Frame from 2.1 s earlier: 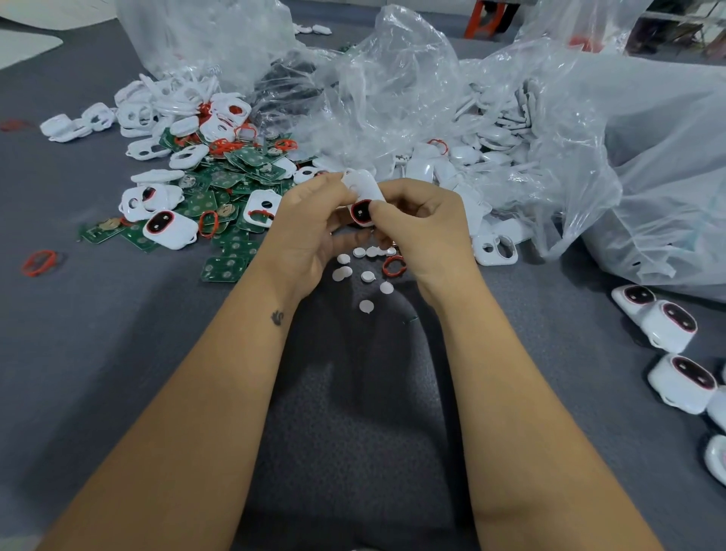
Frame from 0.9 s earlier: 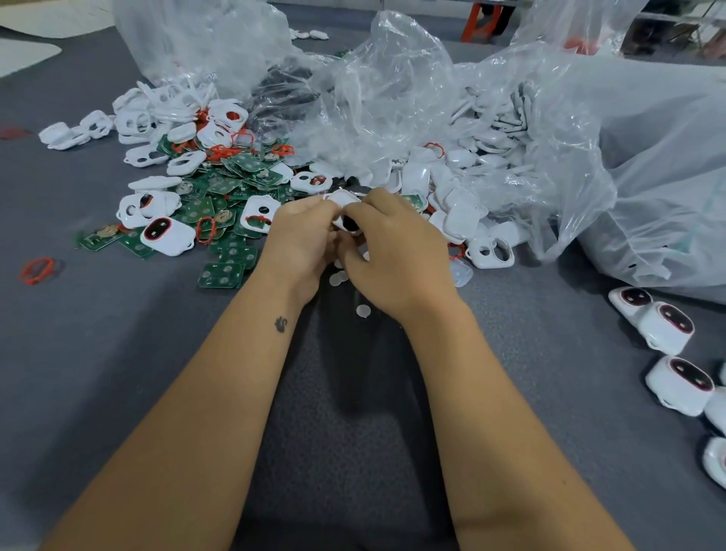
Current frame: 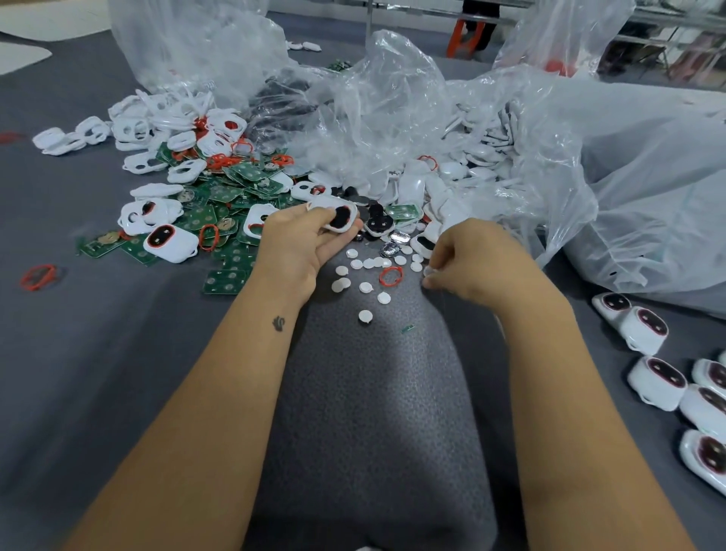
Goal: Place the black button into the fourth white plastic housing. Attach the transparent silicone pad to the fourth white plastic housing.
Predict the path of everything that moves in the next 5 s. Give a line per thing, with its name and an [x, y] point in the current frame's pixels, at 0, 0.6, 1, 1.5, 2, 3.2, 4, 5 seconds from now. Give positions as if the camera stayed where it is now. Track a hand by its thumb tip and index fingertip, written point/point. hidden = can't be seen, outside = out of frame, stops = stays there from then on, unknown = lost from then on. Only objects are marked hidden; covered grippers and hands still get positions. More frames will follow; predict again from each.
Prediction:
white plastic housing with red-rimmed window: [334, 212] [335, 214] [339, 216] [344, 218] [356, 226] [365, 233] [332, 216] [189, 161]
black oval button: [340, 217] [342, 218] [347, 221] [351, 221] [364, 232] hidden [339, 219] [198, 163]
transparent silicone pad: [431, 273] [398, 198] [382, 203] [394, 195] [381, 213] [368, 235] [338, 219] [195, 162]
left hand: [334, 214]/[345, 212] [334, 214]/[344, 211] [339, 218]/[351, 215] [333, 208]/[350, 212] [338, 205]/[365, 216] [361, 225]/[379, 226] [328, 212]/[338, 213] [183, 159]/[192, 155]
right hand: [429, 282]/[435, 278] [411, 196]/[412, 196] [386, 219]/[393, 205] [392, 209]/[389, 194] [391, 204]/[397, 189] [374, 213]/[376, 197] [407, 240]/[398, 215] [233, 310]/[207, 280]

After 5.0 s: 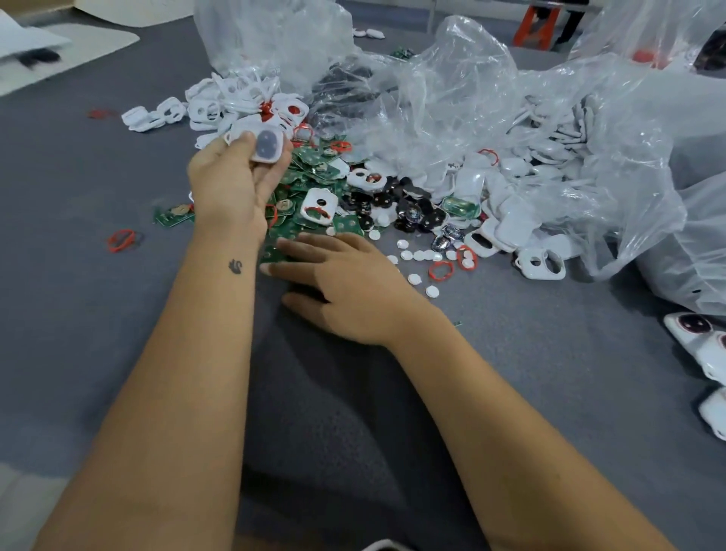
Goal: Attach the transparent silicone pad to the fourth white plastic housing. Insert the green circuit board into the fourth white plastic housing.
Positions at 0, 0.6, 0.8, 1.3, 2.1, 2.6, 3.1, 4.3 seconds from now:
white plastic housing with red-rimmed window: [259, 142] [342, 180] [351, 181] [391, 200] [390, 204] [394, 207] [389, 202] [389, 204]
black oval button: [267, 144] [349, 183] [357, 184] [398, 206] [397, 209] [402, 212] hidden [399, 209]
transparent silicone pad: [265, 143] [348, 182] [356, 183] [396, 204] [394, 207] [399, 210] [394, 205] [394, 206]
green circuit board with coin battery: hidden hidden [426, 228] [420, 230] [448, 187] [440, 189] [420, 202] [424, 196]
green circuit board: hidden [432, 244] [447, 257] stops
left hand: [253, 140]/[262, 136] [337, 180]/[343, 179] [344, 180]/[354, 177] [383, 193]/[398, 192] [370, 189]/[391, 194] [377, 189]/[398, 198] [382, 189]/[399, 190] [366, 186]/[397, 188]
right hand: [286, 288]/[264, 257] [443, 214]/[424, 203] [469, 193]/[482, 155] [429, 233]/[426, 214] [451, 189]/[454, 179] [457, 206]/[444, 194] [435, 204]/[432, 186] [418, 208]/[421, 188]

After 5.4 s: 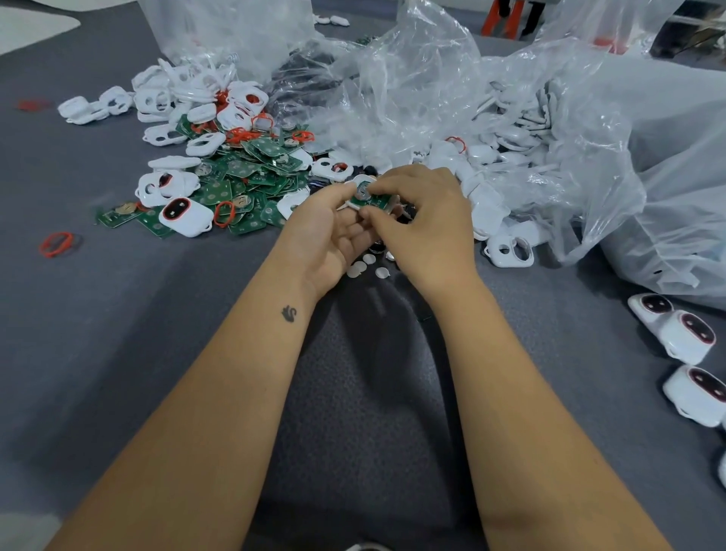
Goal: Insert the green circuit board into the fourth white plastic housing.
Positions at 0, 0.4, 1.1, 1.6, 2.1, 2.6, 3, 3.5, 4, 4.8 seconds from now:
white plastic housing with red-rimmed window: [360, 195] [359, 197] [356, 192] [357, 195] [360, 191] [365, 197] [365, 200] [373, 207] [374, 205] [369, 201]
green circuit board with coin battery: [370, 198] [363, 201] [360, 190] [363, 194] [364, 189] [368, 195] [370, 199] [381, 206] [383, 207] [372, 200]
left hand: [359, 188]/[376, 192] [361, 192]/[371, 189] [350, 187]/[364, 182] [358, 192]/[374, 183] [356, 190]/[374, 190] [362, 196]/[377, 192] [362, 189]/[383, 187] [353, 182]/[393, 191] [353, 182]/[392, 192] [367, 198]/[384, 190]
right hand: [369, 209]/[365, 189] [376, 196]/[363, 185] [381, 195]/[371, 177] [402, 188]/[385, 168] [529, 194]/[518, 171] [467, 215]/[480, 194] [384, 197]/[379, 178] [376, 210]/[373, 187] [378, 208]/[379, 194] [457, 189]/[441, 162]

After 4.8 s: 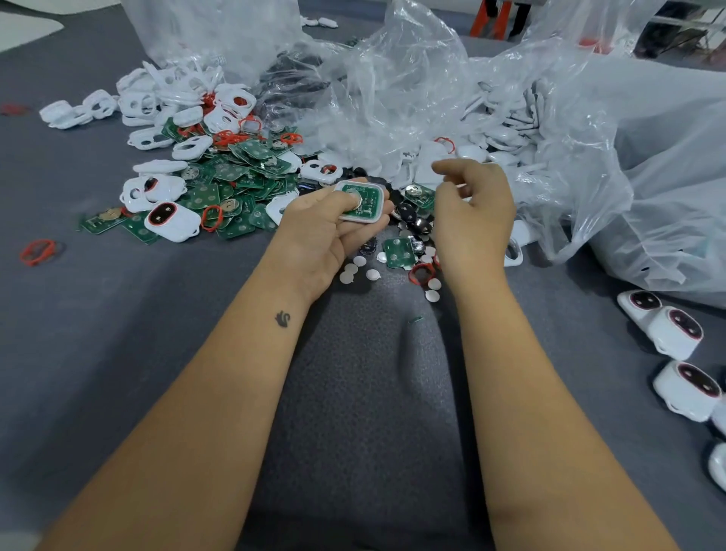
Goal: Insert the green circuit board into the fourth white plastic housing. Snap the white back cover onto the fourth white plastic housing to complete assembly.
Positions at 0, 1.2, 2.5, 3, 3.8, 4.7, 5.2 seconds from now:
white plastic housing with red-rimmed window: [358, 202] [352, 203] [337, 197] [339, 201] [353, 208] stops
green circuit board with coin battery: [362, 201] [357, 202] [342, 191] [341, 196] [356, 207] [356, 210] hidden
white back cover: hidden [414, 180] [353, 226] [364, 212] [367, 182] [376, 194] [361, 207]
left hand: [357, 200]/[374, 191] [352, 200]/[370, 195] [342, 199]/[352, 194] [341, 200]/[354, 195] [353, 205]/[368, 197] [336, 184]/[373, 194] [339, 183]/[374, 196]
right hand: [447, 189]/[431, 162] [414, 182]/[412, 165] [372, 247]/[338, 191] [352, 245]/[370, 198] [381, 183]/[367, 179] [379, 216]/[368, 180] [367, 225]/[353, 192]

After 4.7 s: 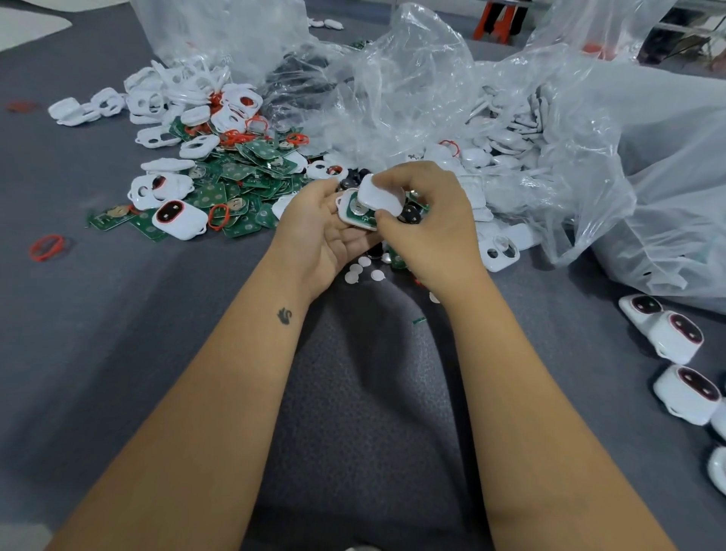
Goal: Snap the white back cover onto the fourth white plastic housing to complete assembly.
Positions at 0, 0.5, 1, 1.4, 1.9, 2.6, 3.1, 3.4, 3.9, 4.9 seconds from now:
white plastic housing with red-rimmed window: [358, 211] [363, 212] [364, 213] [362, 203] [361, 200] [371, 194] [368, 192] [368, 193] [371, 201] [361, 191]
white back cover: [381, 195] [366, 208] [366, 211] [364, 201] [364, 198] [373, 195] [372, 195] [371, 195] [372, 202] hidden
left hand: [342, 185]/[378, 195] [345, 184]/[379, 198] [352, 192]/[381, 194] [350, 188]/[375, 185] [357, 182]/[377, 179] [370, 179]/[391, 175] [361, 177]/[384, 174] [363, 179]/[383, 175] [367, 187]/[382, 184] [326, 159]/[360, 177]
right hand: [384, 218]/[374, 182] [372, 226]/[359, 194] [377, 202]/[360, 190] [384, 191]/[372, 178] [385, 190]/[383, 192] [388, 182]/[371, 191] [391, 174]/[370, 193] [385, 185]/[370, 195] [384, 182]/[370, 185] [375, 193]/[362, 190]

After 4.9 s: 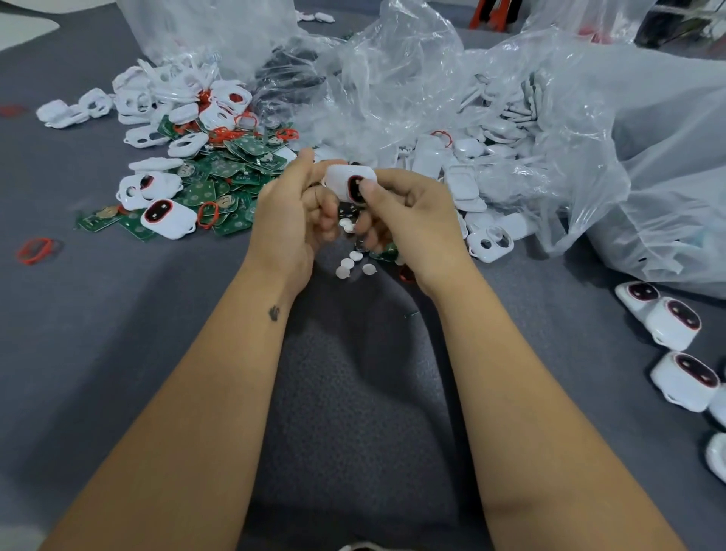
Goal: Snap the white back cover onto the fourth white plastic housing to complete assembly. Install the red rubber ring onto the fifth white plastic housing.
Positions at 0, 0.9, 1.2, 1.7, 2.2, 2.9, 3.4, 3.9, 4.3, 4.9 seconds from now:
white plastic housing with red-rimmed window: [349, 184] [397, 198] [416, 202] [523, 268] [636, 338] stops
black oval button: [357, 189] [400, 185] [416, 188] [526, 255] [642, 325] stops
empty white plastic housing: hidden [162, 187] [162, 187] [162, 187] [162, 187] [163, 177] [182, 175] [254, 144] [168, 139] [245, 164]
left hand: [312, 153]/[348, 170] [381, 210]/[386, 186] [403, 222]/[409, 199] [582, 322]/[598, 331] [501, 270]/[535, 293] [165, 190]/[155, 155] [177, 157]/[178, 179] [251, 143]/[233, 134] [155, 141]/[172, 128] [241, 174]/[257, 151]
right hand: [363, 186]/[350, 183] [412, 155]/[391, 178] [485, 151]/[449, 157] [658, 233]/[614, 270] [536, 238]/[512, 240] [285, 232]/[279, 216] [290, 225]/[279, 222] [344, 196]/[328, 190] [207, 261]/[197, 213] [270, 237]/[270, 227]

